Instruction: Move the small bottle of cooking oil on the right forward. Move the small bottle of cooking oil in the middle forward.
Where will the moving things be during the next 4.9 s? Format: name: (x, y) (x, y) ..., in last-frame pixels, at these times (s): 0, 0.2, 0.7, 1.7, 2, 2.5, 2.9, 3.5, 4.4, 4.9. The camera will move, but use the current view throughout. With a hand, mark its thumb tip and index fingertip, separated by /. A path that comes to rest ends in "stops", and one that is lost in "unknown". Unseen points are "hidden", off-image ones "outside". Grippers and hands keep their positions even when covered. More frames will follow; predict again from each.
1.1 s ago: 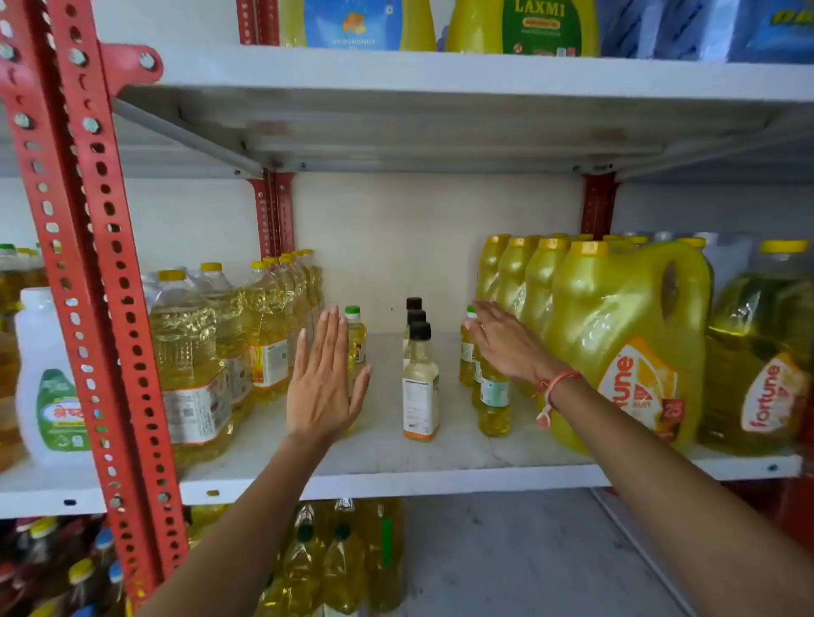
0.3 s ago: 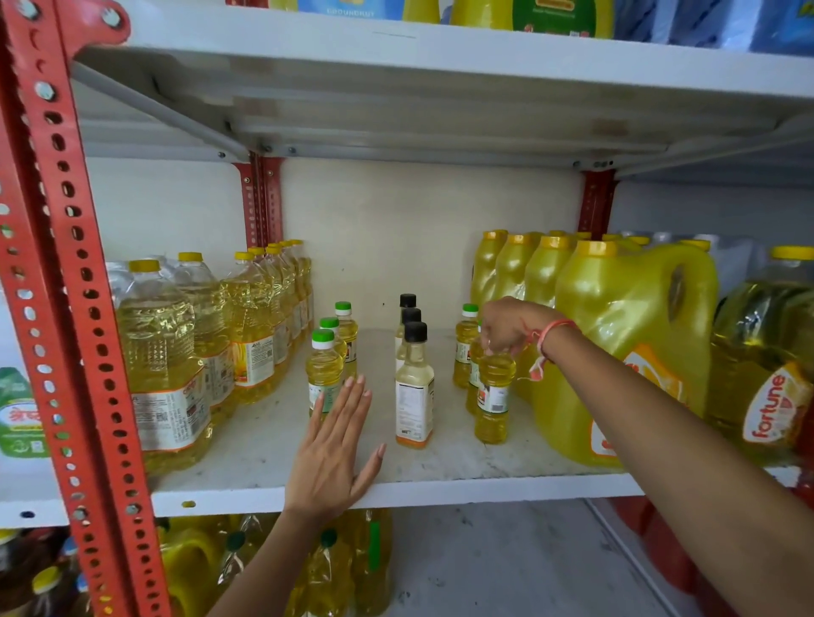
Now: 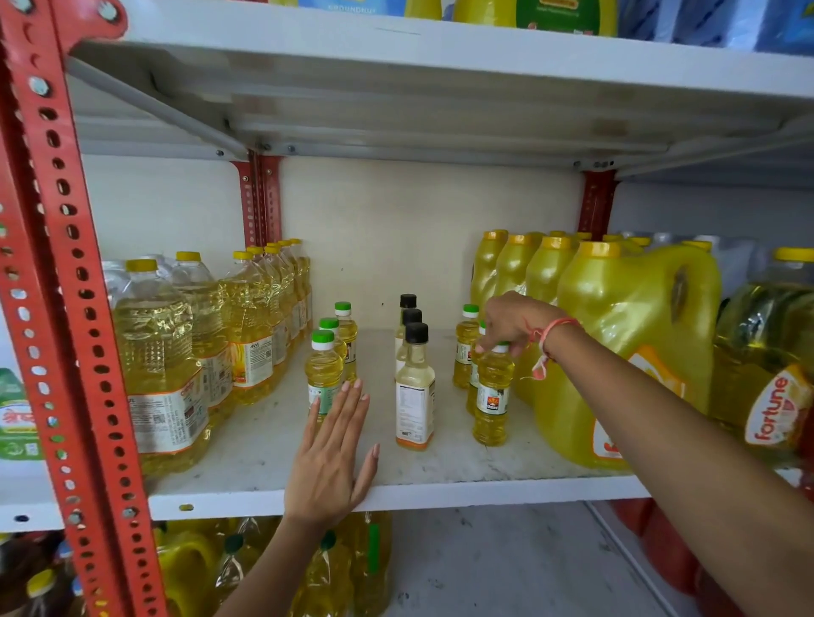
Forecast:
small green-capped oil bottle: (492, 394) (491, 395) (503, 410) (490, 425) stops
small black-capped oil bottle with white label: (415, 389) (415, 389) (415, 389) (415, 389) (413, 393) (409, 398) (413, 413) (421, 417) (406, 418) (395, 426)
left hand: (378, 439)/(363, 393) (376, 438)/(361, 392) (376, 438)/(359, 393) (281, 444)/(252, 394) (281, 448)/(252, 395) (282, 448)/(251, 393) (188, 401)/(133, 346) (172, 400)/(136, 352) (171, 402)/(142, 355) (172, 402)/(144, 355)
right hand: (479, 352)/(494, 343) (485, 360)/(496, 343) (498, 377)/(508, 358) (410, 335)/(439, 320) (395, 335)/(409, 331) (400, 353)/(407, 339) (413, 367)/(408, 350) (427, 370)/(418, 353) (416, 368)/(408, 354) (370, 357)/(393, 341)

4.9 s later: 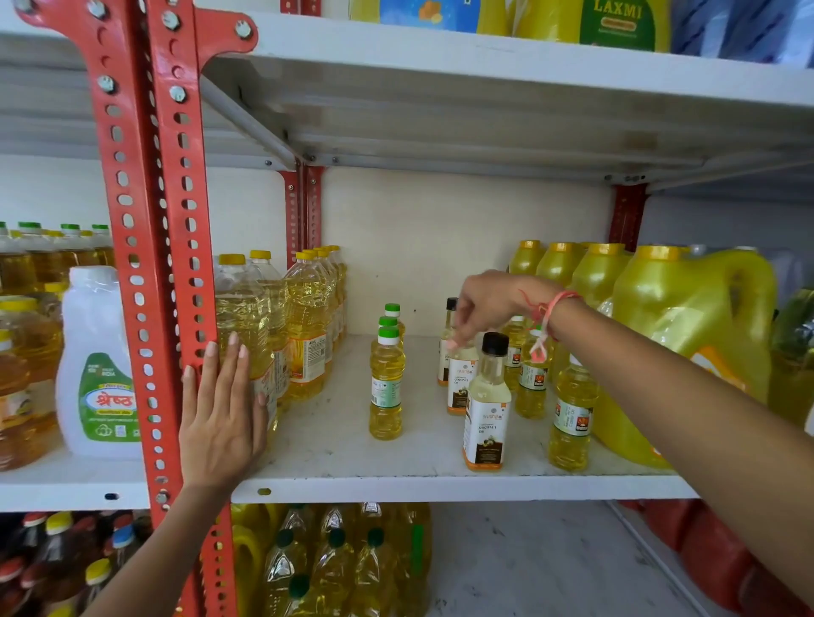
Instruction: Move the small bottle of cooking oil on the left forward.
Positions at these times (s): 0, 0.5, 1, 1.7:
small green-capped oil bottle: (387, 384) (382, 389) (387, 399) (389, 409)
right hand: (444, 349)/(459, 337) (377, 346)/(382, 343) (385, 365)/(379, 349) (389, 372)/(381, 356)

